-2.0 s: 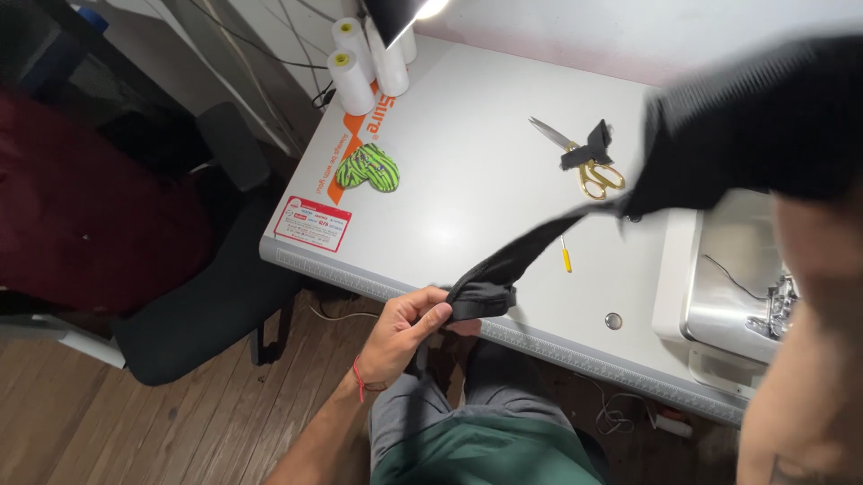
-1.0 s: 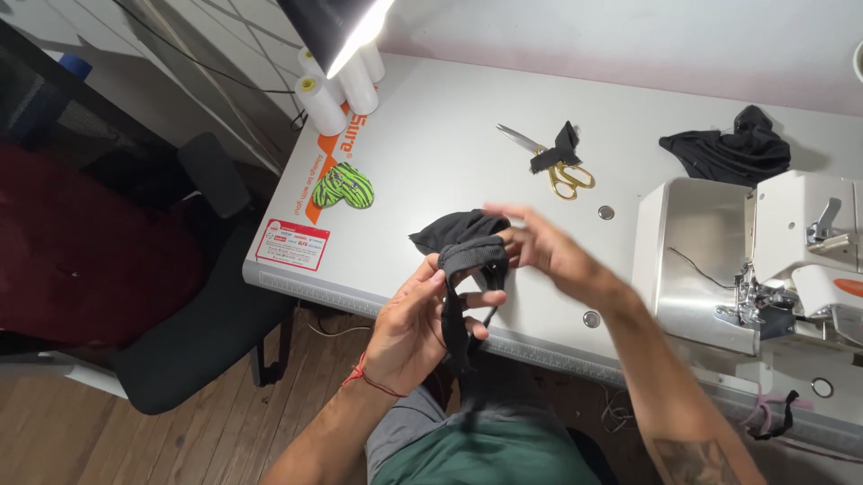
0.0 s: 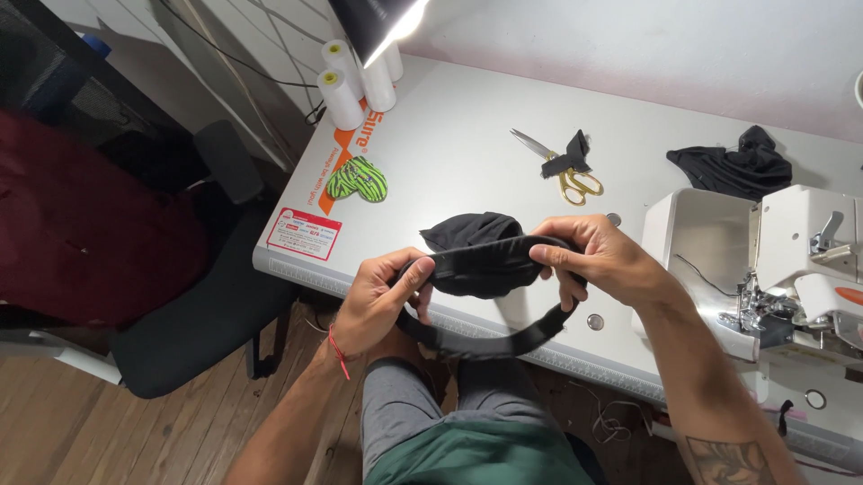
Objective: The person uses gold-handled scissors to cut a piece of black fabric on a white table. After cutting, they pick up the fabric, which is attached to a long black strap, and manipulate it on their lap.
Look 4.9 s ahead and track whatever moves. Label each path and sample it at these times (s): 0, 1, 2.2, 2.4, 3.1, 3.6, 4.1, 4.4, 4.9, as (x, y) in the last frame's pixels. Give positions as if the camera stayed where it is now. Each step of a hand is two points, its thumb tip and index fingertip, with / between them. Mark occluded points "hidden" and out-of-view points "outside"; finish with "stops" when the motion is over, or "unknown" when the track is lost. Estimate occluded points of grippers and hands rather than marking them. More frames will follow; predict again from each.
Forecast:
black fabric garment with strap: (480, 259) (439, 245) (448, 251) (451, 253) (467, 258) (476, 236) (483, 276) (471, 303) (457, 259)
left hand: (428, 261)/(443, 282) (386, 222)/(392, 205) (371, 208)/(371, 202) (412, 264)/(393, 215) (479, 221)/(482, 217) (474, 300)/(475, 305) (454, 299)/(468, 297) (405, 289)/(415, 258) (348, 259)/(346, 254)
right hand: (536, 253)/(530, 265) (422, 361)/(433, 325) (498, 348)/(522, 335) (503, 339)/(520, 331) (514, 312)/(500, 300) (529, 259)/(521, 241) (509, 256)/(481, 243) (490, 278)/(467, 277) (526, 243)/(521, 240)

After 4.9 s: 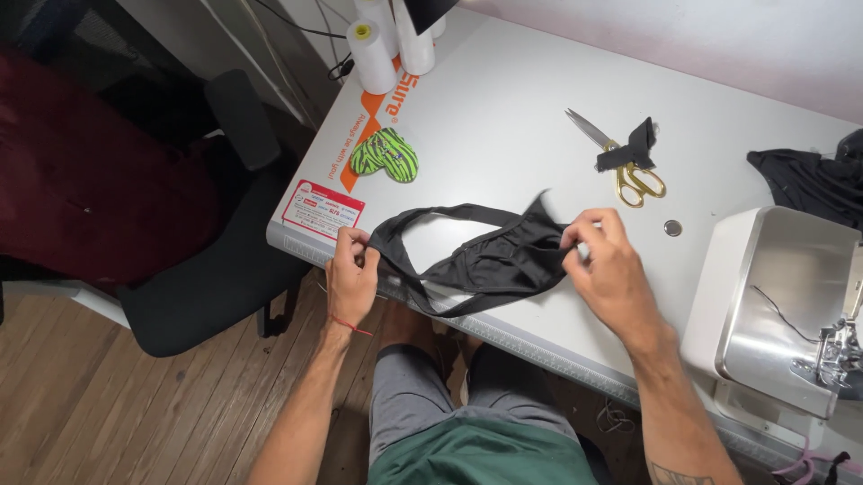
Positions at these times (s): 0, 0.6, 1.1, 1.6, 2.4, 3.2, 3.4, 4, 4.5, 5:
black fabric garment with strap: (492, 263) (482, 259) (491, 220) (545, 206) (561, 202) (536, 164) (548, 168) (596, 191) (622, 278) (637, 254)
left hand: (370, 249)/(367, 244) (435, 281)/(452, 265) (426, 170)/(435, 151) (518, 164)/(526, 170) (422, 185)/(418, 199) (415, 215)/(419, 211) (421, 236)/(424, 228) (387, 253)/(412, 235) (389, 277)/(401, 258) (434, 291)/(409, 256)
right hand: (575, 255)/(569, 251) (536, 273)/(496, 257) (549, 231)/(558, 231) (612, 201)/(592, 190) (680, 159)/(684, 165) (711, 128)/(701, 147) (718, 126)/(703, 151) (771, 128)/(753, 113) (852, 237)/(798, 244) outside/(835, 154)

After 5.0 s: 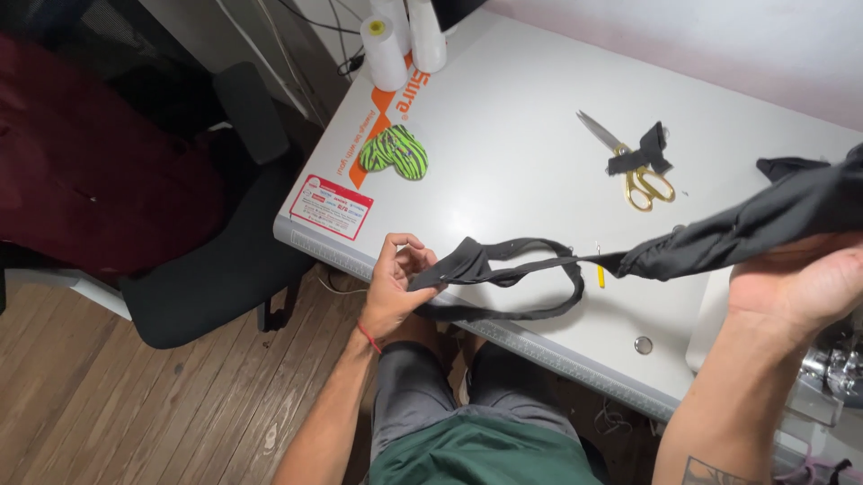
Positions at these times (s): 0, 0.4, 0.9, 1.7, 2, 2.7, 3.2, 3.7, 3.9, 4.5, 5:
black fabric garment with strap: (654, 256) (657, 241) (564, 219) (513, 305) (512, 298) (519, 297) (538, 274) (553, 263) (554, 268) (562, 332) (478, 462)
left hand: (445, 288)/(420, 251) (436, 275)/(426, 261) (480, 219)/(486, 173) (532, 259)/(530, 250) (519, 253)/(522, 243) (520, 256)/(516, 246) (523, 214)/(513, 217) (529, 205)/(524, 202) (527, 244)/(524, 207) (565, 335)/(576, 322) (462, 379)/(472, 354)
right hand: outside/(858, 162) (849, 189)/(832, 174) (624, 224)/(626, 223) (545, 342)/(553, 350) (546, 334)/(550, 325) (575, 313)/(586, 317) (626, 285)/(626, 287) (644, 263)/(652, 270) (633, 269)/(647, 277) (568, 333)/(578, 323) outside

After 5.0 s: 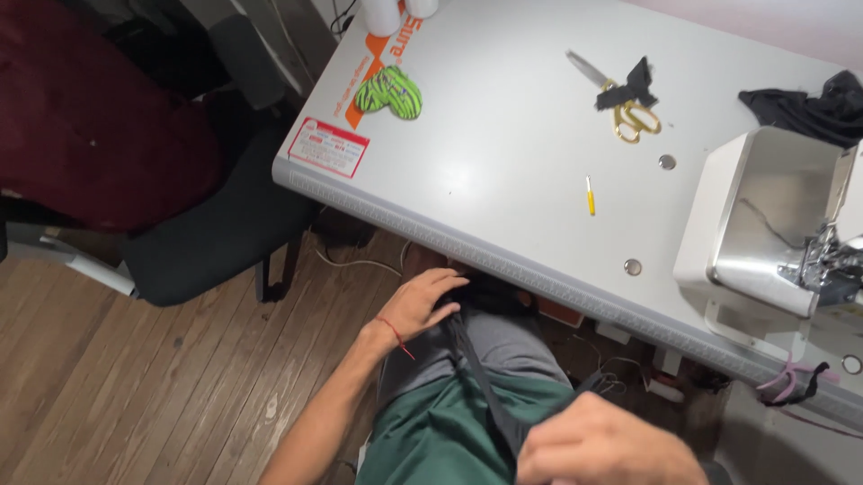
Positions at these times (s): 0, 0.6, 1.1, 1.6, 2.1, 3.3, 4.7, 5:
black fabric garment with strap: (475, 357) (441, 427) (454, 461) (445, 463) (435, 472) (440, 455) (442, 442) (441, 441)
left hand: (458, 305)/(467, 282) (469, 316)/(458, 287) (392, 355)/(375, 306) (355, 375)/(337, 332) (305, 353)/(313, 344) (358, 336)/(364, 332) (340, 343)/(345, 326) (346, 356)/(350, 332)
right hand: outside outside (439, 349)/(453, 301) (399, 339)/(404, 322) (468, 284)/(472, 266) (481, 325)/(484, 295) (513, 315)/(504, 293) (499, 329)/(496, 298)

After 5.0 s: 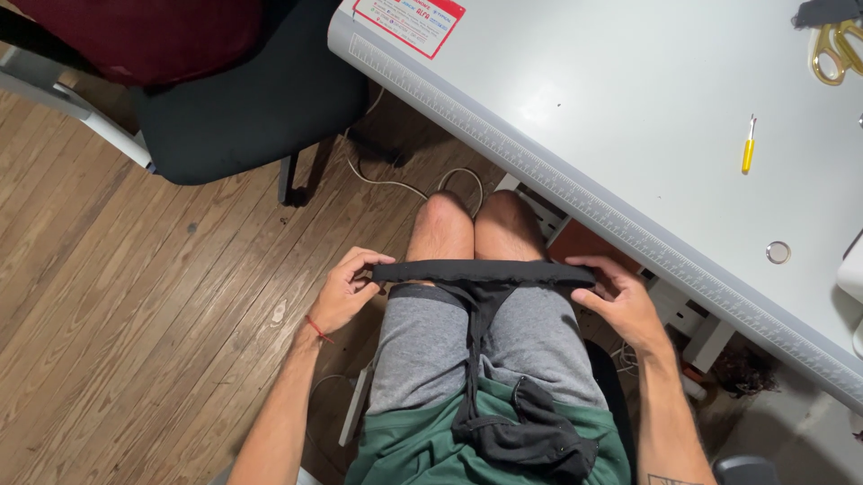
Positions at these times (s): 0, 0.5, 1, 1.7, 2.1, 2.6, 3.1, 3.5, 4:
black fabric garment with strap: (476, 404) (473, 399) (505, 404) (492, 403) (496, 409) (481, 399) (480, 395) stops
left hand: (381, 286)/(391, 260) (471, 292)/(471, 272) (554, 290)/(556, 286) (507, 265)/(489, 272) (564, 278)/(558, 277) (440, 214)/(435, 193) (433, 266)/(436, 250) (400, 277)/(403, 241) (378, 261)/(384, 238)
right hand: (571, 296)/(575, 259) (566, 285)/(570, 275) (571, 283)/(578, 281) (580, 285)/(590, 287) (579, 288)/(586, 284) (577, 285)/(590, 283) (563, 302)/(573, 269) (591, 296)/(586, 272) (591, 284)/(591, 264)

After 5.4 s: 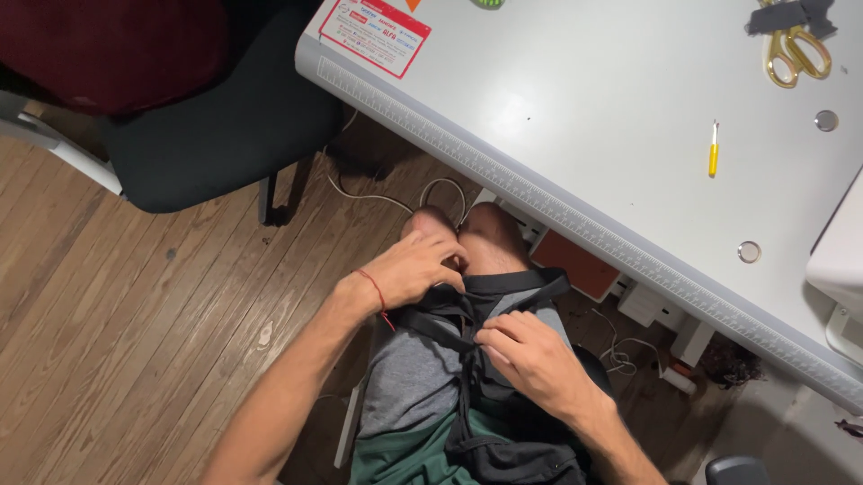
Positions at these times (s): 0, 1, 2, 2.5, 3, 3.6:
black fabric garment with strap: (469, 391) (461, 418) (448, 411) (451, 390) (445, 406) (440, 409)
left hand: (436, 278)/(461, 291) (402, 313)/(402, 303) (395, 286)/(388, 268) (399, 298)/(389, 281) (393, 304)/(376, 282) (351, 292)/(339, 277)
right hand: (486, 345)/(481, 342) (669, 351)/(670, 330) (490, 318)/(480, 303) (435, 310)/(441, 319) (460, 305)/(472, 289) (539, 294)/(527, 272)

